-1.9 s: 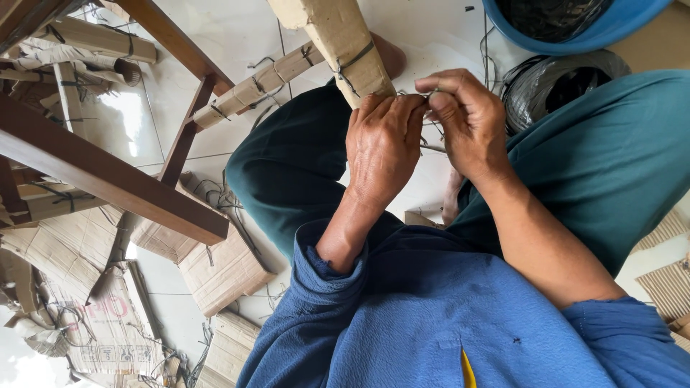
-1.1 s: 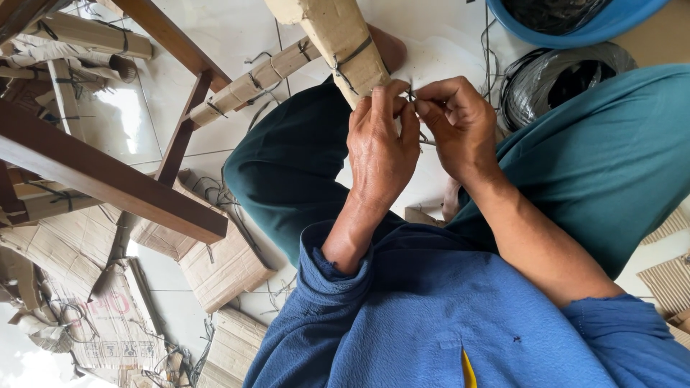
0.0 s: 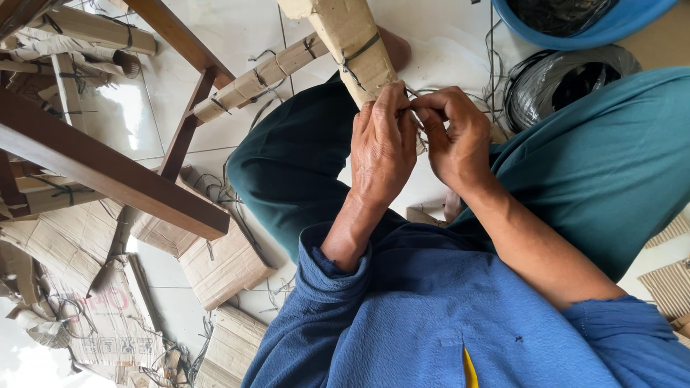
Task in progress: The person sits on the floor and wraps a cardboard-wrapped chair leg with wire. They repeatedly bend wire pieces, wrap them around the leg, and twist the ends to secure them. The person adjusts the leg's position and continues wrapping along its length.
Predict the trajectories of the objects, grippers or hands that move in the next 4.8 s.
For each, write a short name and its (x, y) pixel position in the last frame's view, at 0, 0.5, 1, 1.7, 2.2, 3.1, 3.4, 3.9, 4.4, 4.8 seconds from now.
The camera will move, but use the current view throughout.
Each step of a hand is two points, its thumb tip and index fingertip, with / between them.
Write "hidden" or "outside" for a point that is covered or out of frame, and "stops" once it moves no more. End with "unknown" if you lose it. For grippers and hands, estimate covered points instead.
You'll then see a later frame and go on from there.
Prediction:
short black plastic tie: (411, 101) (409, 110) (408, 110) (407, 111) (409, 111) (414, 108) (417, 109) (425, 107) (407, 106) (409, 111)
left hand: (406, 112)/(399, 81) (401, 121)/(406, 119) (407, 119)/(409, 112) (402, 120)/(410, 115) (392, 122)/(396, 123) (398, 122)/(398, 133) (399, 124)/(399, 132) (422, 114)/(431, 115) (420, 112)/(417, 108) (411, 111)/(413, 103)
right hand: (419, 104)/(413, 99) (417, 107)/(408, 109) (415, 107)/(407, 110) (415, 108)/(408, 109) (421, 100)/(428, 95) (434, 90)/(441, 83) (443, 88)/(456, 81) (452, 92)/(455, 79) (491, 90)/(482, 72) outside

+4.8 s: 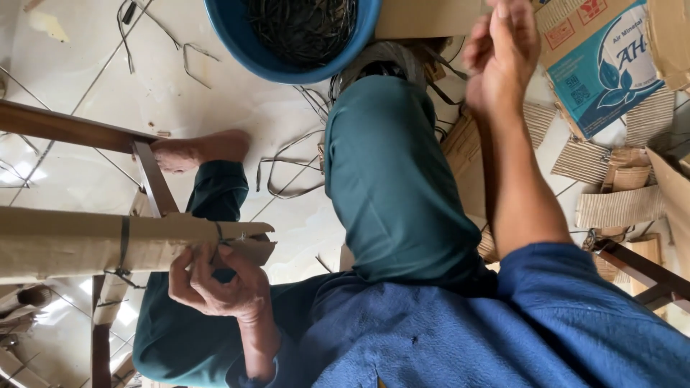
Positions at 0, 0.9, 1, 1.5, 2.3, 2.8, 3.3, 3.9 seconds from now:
long black plastic strip: (444, 67) (464, 81) (469, 90) (372, 106) (67, 289) (144, 262) (189, 256) (133, 263)
left hand: (209, 250)/(205, 245) (212, 244)/(211, 235) (212, 245)/(211, 237) (262, 292)/(255, 264) (32, 339)/(93, 313) (108, 307)/(164, 303) (175, 290)/(169, 289) (120, 304)/(129, 288)
right hand: (504, 18)/(497, 17) (478, 100)/(478, 109) (472, 118)/(470, 129) (348, 169)/(357, 178) (259, 310)/(256, 303) (124, 272)/(128, 268) (135, 243)/(177, 233) (113, 304)/(142, 281)

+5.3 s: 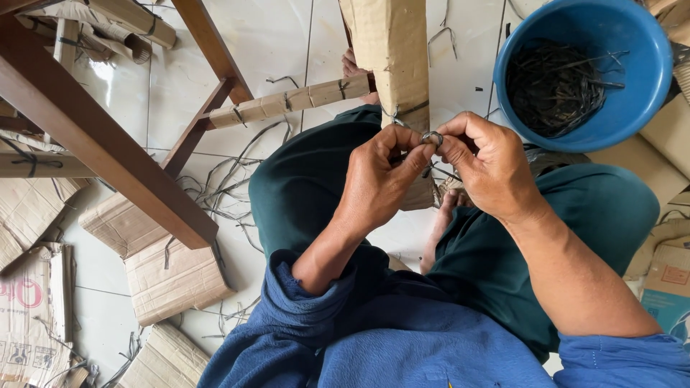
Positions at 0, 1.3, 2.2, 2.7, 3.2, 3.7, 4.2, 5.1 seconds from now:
long black plastic strip: (431, 139) (431, 138) (434, 139) (440, 142) (443, 147) (446, 150) (440, 144) (447, 145)
left hand: (428, 147)/(425, 149) (429, 149)/(430, 147) (429, 153)/(431, 149) (426, 152)/(432, 147) (434, 153)/(437, 155) (446, 160)/(444, 163) (436, 150)/(440, 156) (448, 144)/(458, 154)
right hand: (437, 135)/(433, 142) (441, 134)/(438, 132) (444, 141)/(439, 141) (448, 126)/(446, 135) (446, 129)/(443, 135) (446, 130)/(444, 138) stops

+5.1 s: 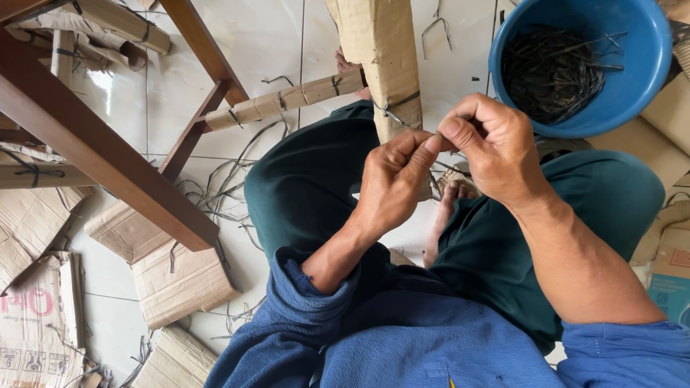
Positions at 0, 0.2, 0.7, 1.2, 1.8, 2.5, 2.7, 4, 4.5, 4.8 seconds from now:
long black plastic strip: (440, 136) (451, 130) (369, 147) (385, 114) (486, 105) (497, 102) (493, 97) (465, 128) (451, 109) (457, 107)
left hand: (440, 134)/(451, 144) (444, 135)/(459, 139) (288, 96)/(309, 93) (229, 104)/(240, 89) (477, 108)/(473, 118) (473, 103)/(460, 107) (465, 98)/(452, 111) (460, 128)/(452, 141) (446, 103)/(446, 118) (458, 107)/(456, 122)
right hand: (439, 121)/(439, 132) (460, 99)/(455, 119) (417, 156)/(409, 175) (487, 89)/(491, 101) (507, 78)/(498, 121) (540, 76)/(509, 114) (538, 98)/(512, 120) (473, 112)/(465, 117) (459, 118)/(449, 135) (463, 113)/(455, 126)

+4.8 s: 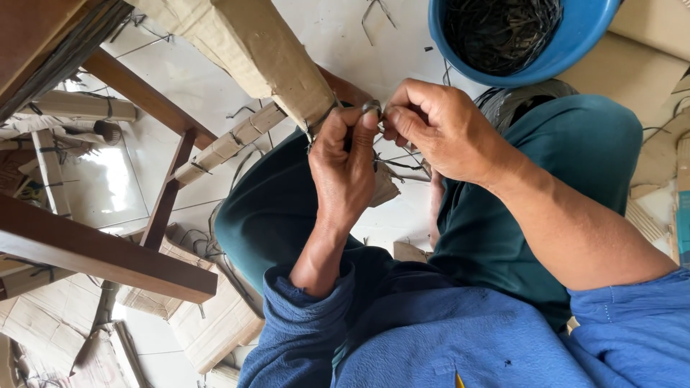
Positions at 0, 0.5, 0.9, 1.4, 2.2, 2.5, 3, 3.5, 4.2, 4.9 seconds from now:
long black plastic strip: (374, 109) (371, 105) (390, 111) (397, 102) (380, 117) (372, 113) (385, 113) (376, 119) (378, 114) (372, 114)
left hand: (370, 112)/(376, 125) (362, 108)/(377, 118) (382, 119)/(385, 125) (372, 120)/(372, 124) (372, 117)/(378, 129) (372, 121)/(381, 126) (389, 124)/(381, 131) (379, 127)/(375, 134) (374, 127)/(346, 111) (364, 124)/(343, 111)
right hand: (384, 111)/(384, 126) (388, 110)/(388, 115) (394, 89)/(395, 104) (424, 75)/(442, 98) (392, 119)/(393, 135) (383, 125)/(384, 153) (389, 106)/(391, 129) (380, 118)/(383, 119) (380, 113)/(381, 118) (393, 115)/(378, 108)

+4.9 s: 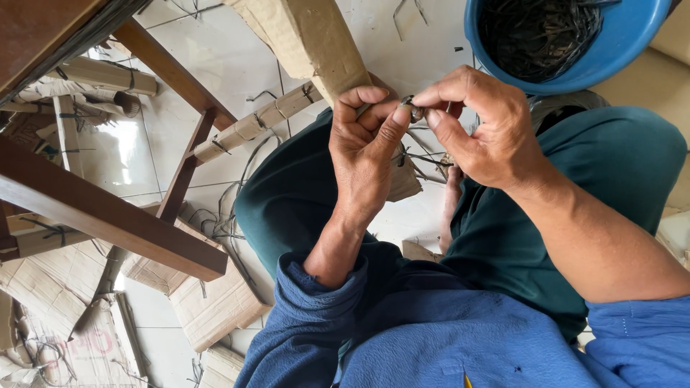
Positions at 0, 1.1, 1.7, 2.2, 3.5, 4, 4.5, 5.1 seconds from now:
long black plastic strip: (411, 105) (421, 108) (395, 121) (439, 95) (354, 78) (421, 106) (355, 112) (350, 112)
left hand: (402, 114)/(382, 100) (404, 115)/(380, 98) (411, 117)/(395, 106) (397, 118)/(382, 100) (206, 108)/(179, 112) (432, 108)/(438, 99) (436, 116)/(431, 123) (430, 113)/(425, 119)
right hand: (432, 108)/(418, 100) (437, 104)/(435, 99) (400, 155)/(400, 87) (489, 40)/(491, 50) (500, 36)/(498, 63) (428, 107)/(443, 103) (452, 87)/(465, 123) (473, 67)/(473, 112)

